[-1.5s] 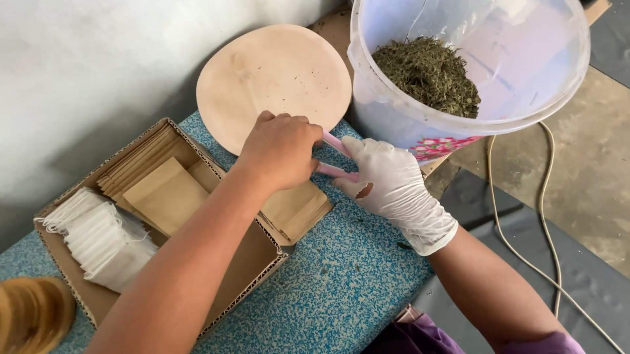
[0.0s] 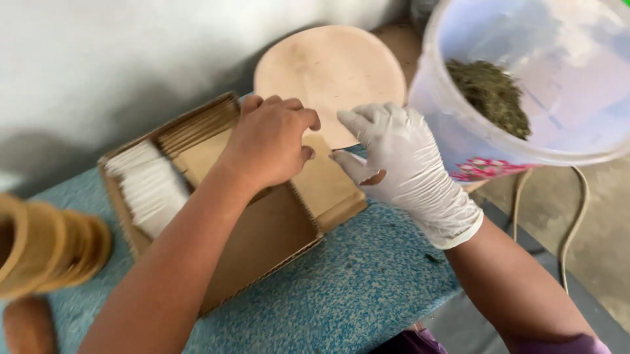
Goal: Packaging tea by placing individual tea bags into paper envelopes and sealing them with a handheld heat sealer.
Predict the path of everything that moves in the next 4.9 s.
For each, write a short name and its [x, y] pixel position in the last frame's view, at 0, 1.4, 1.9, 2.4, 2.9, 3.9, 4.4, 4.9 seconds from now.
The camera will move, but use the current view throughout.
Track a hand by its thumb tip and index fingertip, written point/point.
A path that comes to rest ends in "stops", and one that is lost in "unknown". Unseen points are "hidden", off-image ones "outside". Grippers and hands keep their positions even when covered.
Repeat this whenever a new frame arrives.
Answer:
brown paper envelope: [209, 162] [209, 162] [217, 182] [228, 182] stops
left hand: [307, 153]/[312, 131] [193, 178]/[169, 154] [185, 184]/[169, 150] [196, 194]/[190, 194] [193, 184]/[200, 172] [185, 197]/[176, 178] [196, 191]/[185, 171] [203, 192]/[186, 173]
right hand: [337, 157]/[339, 117] [243, 174]/[209, 123] [223, 161]/[233, 157] [253, 165]/[253, 155] [251, 177]/[246, 147] [245, 183]/[251, 136] [246, 170]/[245, 139] [242, 159]/[244, 140]

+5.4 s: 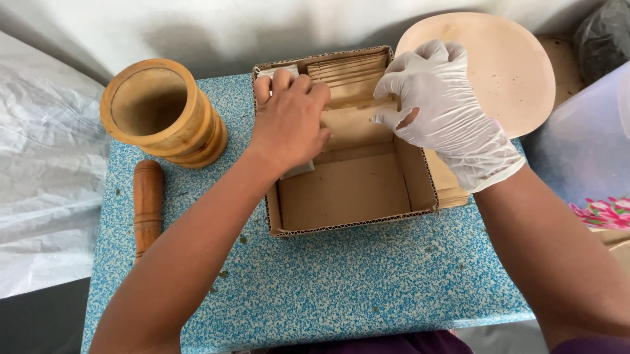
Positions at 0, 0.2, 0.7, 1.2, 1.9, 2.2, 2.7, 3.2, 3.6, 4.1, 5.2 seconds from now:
brown paper envelope: [354, 127] [355, 127] [353, 130] [348, 124] [349, 126] [348, 127] [348, 127] [346, 116] [344, 118] [346, 122] [351, 124]
left hand: [318, 129]/[316, 114] [319, 129]/[314, 114] [331, 135]/[321, 106] [323, 133]/[316, 104] [310, 127]/[318, 107] [307, 127]/[317, 107] [313, 130]/[321, 112] [309, 118]/[314, 97] [318, 124]/[311, 97] [320, 119]/[314, 103] [329, 143]/[320, 121]
right hand: [376, 118]/[381, 102] [376, 119]/[380, 105] [374, 122]/[377, 108] [374, 118]/[379, 107] [374, 120]/[379, 104] [376, 124]/[380, 105] [376, 127]/[381, 103] [374, 117]/[382, 93] [369, 122]/[381, 90] [370, 120]/[379, 96] [370, 136]/[359, 91]

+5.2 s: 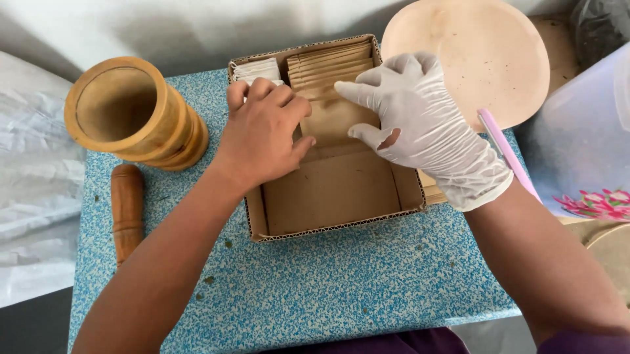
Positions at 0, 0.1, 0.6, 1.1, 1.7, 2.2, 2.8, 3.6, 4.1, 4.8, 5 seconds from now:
pink handheld heat sealer: [506, 154] [506, 154] [506, 154] [506, 154] [506, 154] [506, 154] [506, 154] [507, 162] [507, 166] [524, 143] [498, 107]
white tea bag: [281, 161] [281, 161] [281, 161] [281, 161] [291, 139] [342, 131] [340, 127] stops
left hand: [312, 141]/[302, 118] [307, 138]/[297, 117] [279, 143]/[278, 125] [246, 137]/[249, 145] [271, 124]/[267, 127] [309, 122]/[318, 110] [312, 122]/[314, 108] [434, 112]/[434, 91] [477, 150]/[499, 122] [477, 134]/[515, 101] [446, 113]/[480, 63]
right hand: [355, 133]/[340, 86] [353, 137]/[341, 92] [346, 140]/[337, 105] [303, 150]/[279, 126] [299, 125]/[282, 72] [359, 109]/[330, 84] [356, 106]/[337, 82] [457, 118]/[459, 86] [476, 173]/[503, 134] [484, 168]/[519, 101] [464, 137]/[490, 68]

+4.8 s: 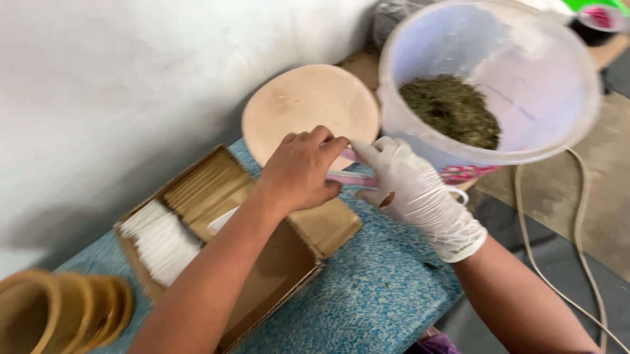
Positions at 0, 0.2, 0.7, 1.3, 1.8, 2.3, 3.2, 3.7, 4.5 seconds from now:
pink handheld heat sealer: [362, 173] [313, 169] [211, 194] [232, 203] [229, 215] [231, 210] [220, 218] [218, 218] [201, 220]
left hand: [332, 180]/[342, 144] [293, 182]/[291, 141] [211, 239]/[203, 227] [213, 232]/[209, 228] [210, 235]/[206, 235] [204, 235]/[202, 235] [204, 231]/[199, 231] [209, 233]/[202, 229] [199, 231]/[195, 227]
right hand: [362, 195]/[351, 138] [325, 186]/[307, 134] [250, 184]/[218, 178] [251, 206]/[232, 188] [250, 216]/[233, 198] [252, 215]/[228, 186] [236, 213]/[218, 199] [239, 208]/[215, 198] [224, 208]/[198, 198]

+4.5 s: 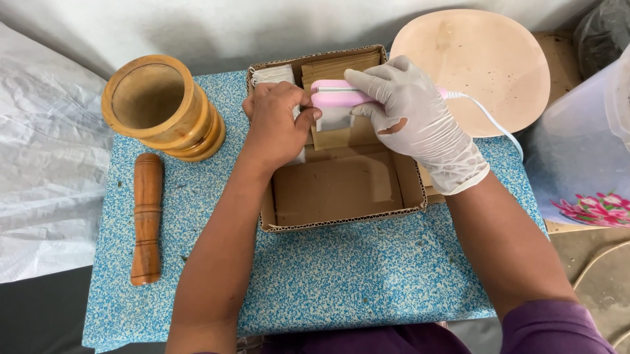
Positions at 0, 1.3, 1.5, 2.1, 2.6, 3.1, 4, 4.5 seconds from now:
left hand: [316, 112]/[314, 107] [328, 118]/[312, 91] [330, 112]/[318, 91] [329, 109]/[320, 87] [332, 110]/[321, 93] [337, 115]/[324, 94] [334, 110]/[321, 98] [330, 104]/[319, 94]
right hand: [358, 102]/[348, 77] [349, 105]/[342, 81] [348, 105]/[342, 82] [349, 104]/[344, 79] [343, 112]/[341, 85] [344, 115]/[341, 90] [346, 111]/[352, 85] [339, 111]/[348, 71]

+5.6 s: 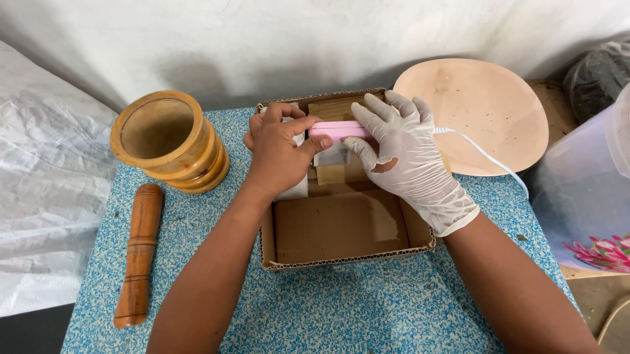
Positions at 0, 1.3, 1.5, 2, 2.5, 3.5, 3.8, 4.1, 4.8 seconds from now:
right hand: [342, 146]/[353, 108] [347, 138]/[362, 123] [348, 138]/[361, 123] [347, 139]/[361, 123] [346, 135]/[351, 99] stops

